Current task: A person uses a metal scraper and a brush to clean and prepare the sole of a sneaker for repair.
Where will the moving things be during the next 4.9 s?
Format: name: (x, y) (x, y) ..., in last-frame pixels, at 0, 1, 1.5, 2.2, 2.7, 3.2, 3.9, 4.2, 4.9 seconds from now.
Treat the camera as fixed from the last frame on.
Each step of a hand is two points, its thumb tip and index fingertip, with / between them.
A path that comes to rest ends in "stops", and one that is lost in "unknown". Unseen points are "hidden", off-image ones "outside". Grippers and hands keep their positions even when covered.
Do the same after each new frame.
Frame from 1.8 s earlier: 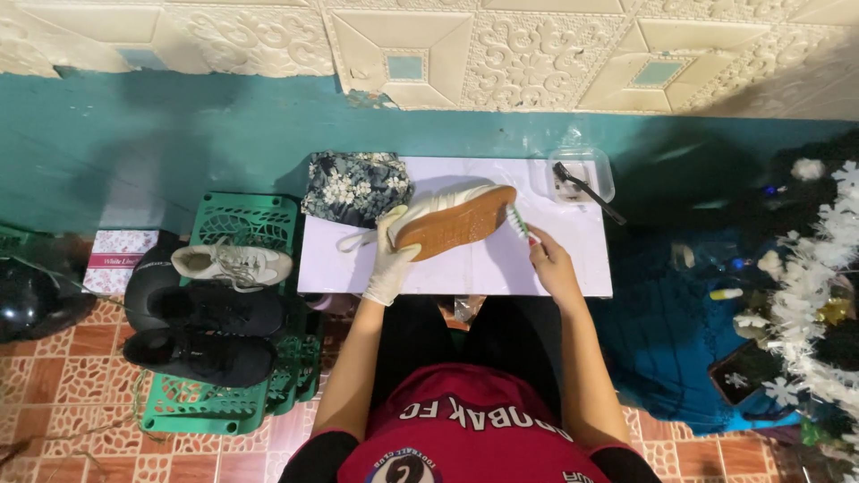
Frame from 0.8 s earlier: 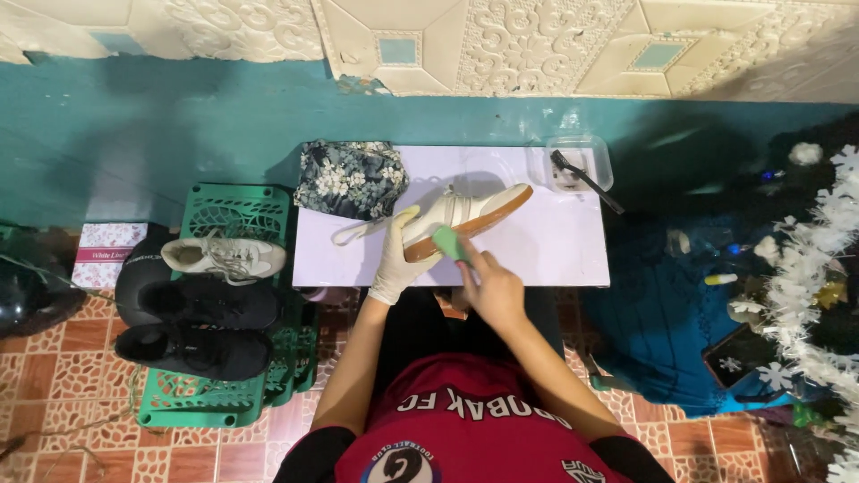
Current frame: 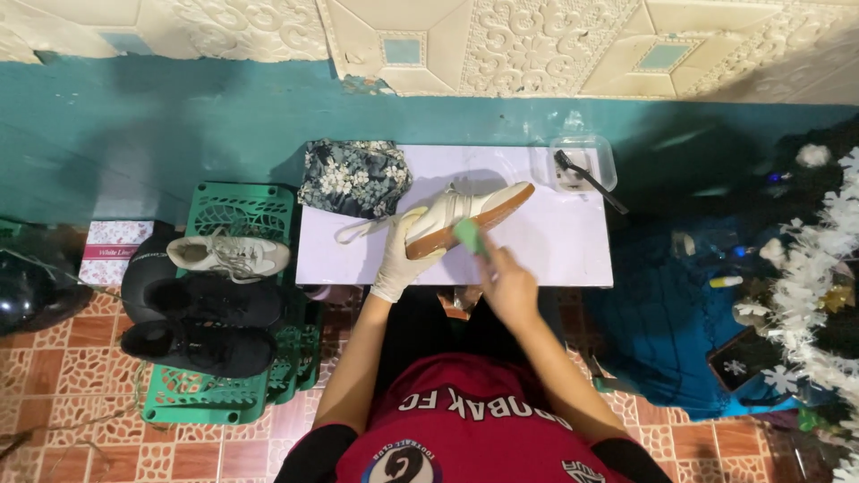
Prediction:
white sneaker with brown sole: (464, 217) (462, 224) (476, 231) (472, 230) (410, 233) (411, 239) (448, 244) (461, 237) (467, 233)
green scrub brush: (471, 239) (522, 204) (527, 219) (521, 238) (475, 220) (474, 223) (516, 227) (535, 247) (525, 266)
left hand: (446, 253)/(422, 213) (441, 252)/(428, 215) (480, 255)/(478, 207) (510, 248)/(506, 223) (381, 247)/(376, 234) (339, 254)/(361, 259) (429, 297)/(418, 270) (453, 278)/(444, 255) (486, 201)/(491, 203)
right hand: (476, 262)/(479, 236) (526, 219)/(523, 196) (539, 233)/(535, 225) (532, 252)/(527, 217) (485, 230)/(480, 215) (483, 235)/(479, 217) (526, 248)/(520, 228) (546, 265)/(537, 249) (537, 281)/(527, 265)

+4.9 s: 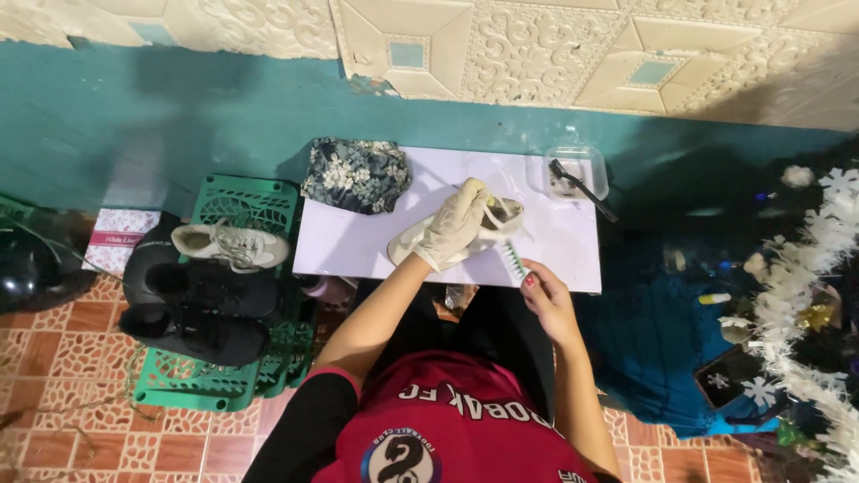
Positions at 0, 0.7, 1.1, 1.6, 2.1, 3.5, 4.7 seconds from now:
white sneaker with brown sole: (463, 231) (458, 237) (456, 235) (458, 232) (453, 234) (459, 216) (465, 211)
green scrub brush: (517, 263) (502, 254) (484, 250) (482, 250) (481, 250) (483, 204) (410, 258)
left hand: (481, 197)/(486, 200) (410, 159)/(420, 159) (293, 215)/(305, 219) (259, 251)/(232, 238) (373, 244)/(366, 218) (410, 253)/(402, 251) (314, 247)/(311, 242)
right hand: (527, 278)/(519, 263) (514, 270)/(506, 256) (497, 267)/(494, 253) (498, 272)/(492, 256) (496, 271)/(491, 256) (490, 213)/(481, 215) (421, 273)/(409, 272)

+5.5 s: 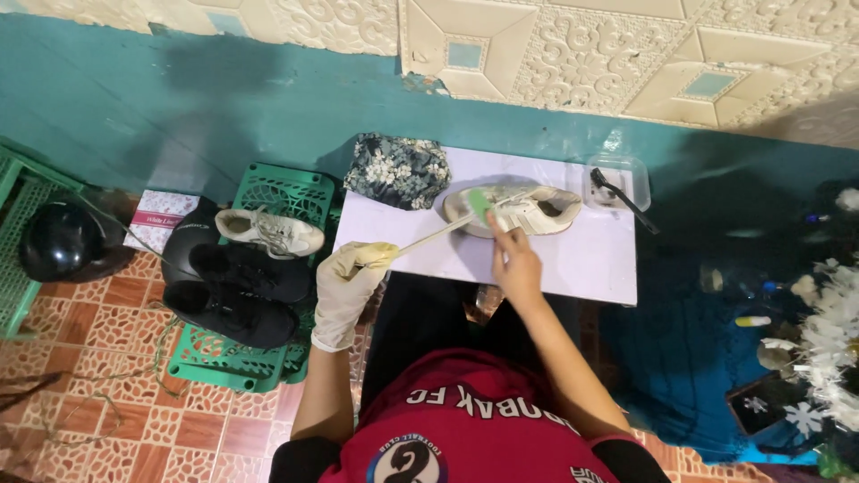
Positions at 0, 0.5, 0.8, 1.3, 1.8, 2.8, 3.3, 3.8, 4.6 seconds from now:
green scrub brush: (482, 208) (549, 207) (525, 219) (466, 233) (505, 230) (511, 252) (532, 239) (519, 246) (560, 206)
left hand: (392, 260)/(384, 249) (395, 231)/(395, 218) (446, 210)/(452, 196) (449, 187)/(458, 167) (432, 188)/(443, 158) (441, 199)/(447, 179) (451, 225)/(460, 207) (482, 242)/(483, 220) (480, 250)/(483, 235)
right hand: (497, 245)/(486, 216) (553, 234)/(560, 209) (537, 255)/(541, 227) (477, 271)/(475, 242) (514, 269)/(513, 238) (525, 276)/(526, 244) (536, 273)/(538, 245) (483, 271)/(485, 270) (525, 230)/(521, 235)

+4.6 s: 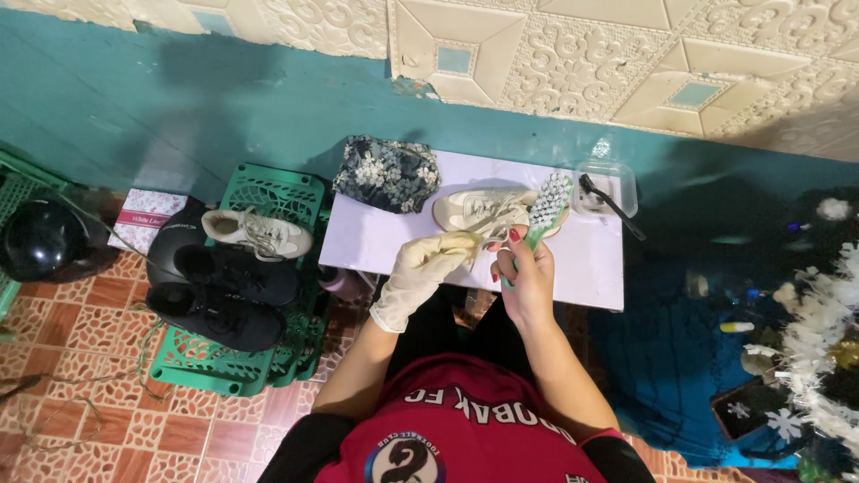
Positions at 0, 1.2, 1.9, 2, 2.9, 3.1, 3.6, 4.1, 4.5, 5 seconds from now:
green scrub brush: (546, 209) (491, 222) (492, 226) (489, 226) (486, 220) (489, 220) (492, 222) (471, 232) (437, 273) (440, 276)
left hand: (466, 253)/(469, 238) (464, 259)/(458, 246) (472, 251)/(468, 257) (478, 247)/(476, 261) (467, 267)/(472, 276) (464, 263)/(466, 276) (478, 280)/(477, 280) (447, 286)/(432, 302) (422, 296)/(418, 312) (413, 300)/(402, 323)
right hand: (511, 233)/(507, 238) (476, 245)/(482, 268) (466, 252)/(472, 257) (461, 251)/(469, 256) (457, 244)/(464, 248) (457, 241)/(464, 243) (456, 252)/(463, 254) (476, 255)/(465, 271) (458, 287)/(449, 313) (452, 292)/(452, 305)

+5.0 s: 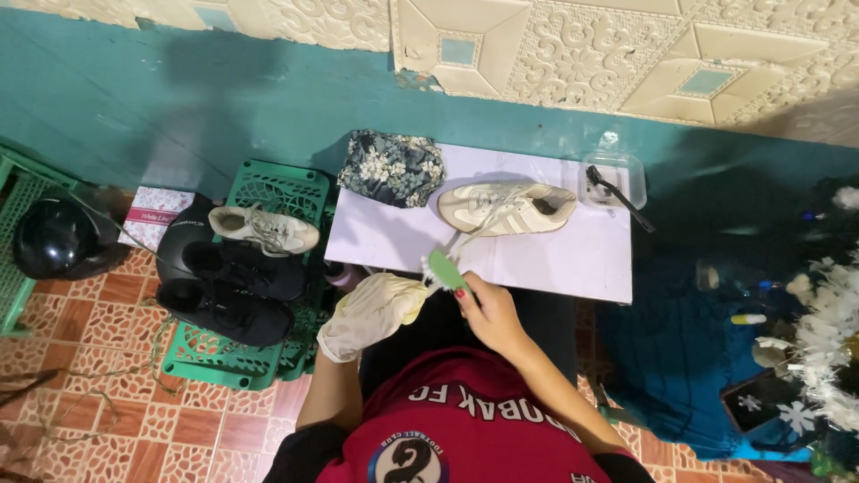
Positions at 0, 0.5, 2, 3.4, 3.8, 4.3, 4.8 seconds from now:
green scrub brush: (446, 271) (530, 214) (510, 228) (543, 210) (474, 302) (457, 286) (523, 222)
left hand: (419, 296)/(409, 318) (415, 304)/(394, 324) (430, 325)/(408, 341) (417, 330)/(403, 343) (412, 324)/(408, 337) (425, 325)/(405, 341) (418, 321)/(401, 339)
right hand: (459, 287)/(458, 300) (530, 232)/(535, 235) (516, 248)/(516, 247) (548, 231)/(539, 236) (496, 310)/(487, 315) (485, 301)/(474, 289) (531, 240)/(526, 236)

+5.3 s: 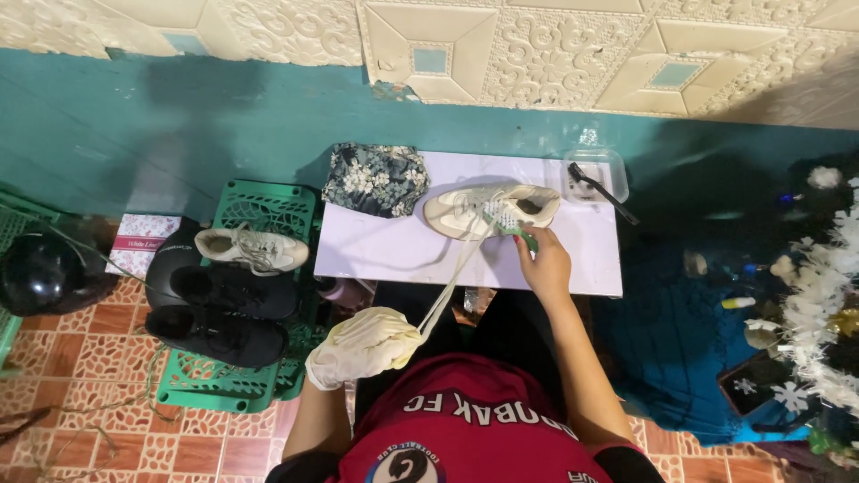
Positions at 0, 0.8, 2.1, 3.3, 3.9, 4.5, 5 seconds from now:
green scrub brush: (506, 220) (498, 240) (478, 264) (499, 295) (498, 296) (611, 195) (598, 187)
left hand: (410, 336)/(393, 356) (419, 319)/(406, 339) (432, 303)/(419, 329) (396, 281)/(388, 306) (356, 138)/(370, 161) (420, 218)/(419, 206) (456, 239)/(447, 181)
right hand: (518, 238)/(525, 231) (511, 258)/(517, 249) (502, 282)/(500, 271) (521, 305)/(513, 299) (520, 302)/(516, 305) (626, 225)/(619, 217) (601, 210)/(612, 200)

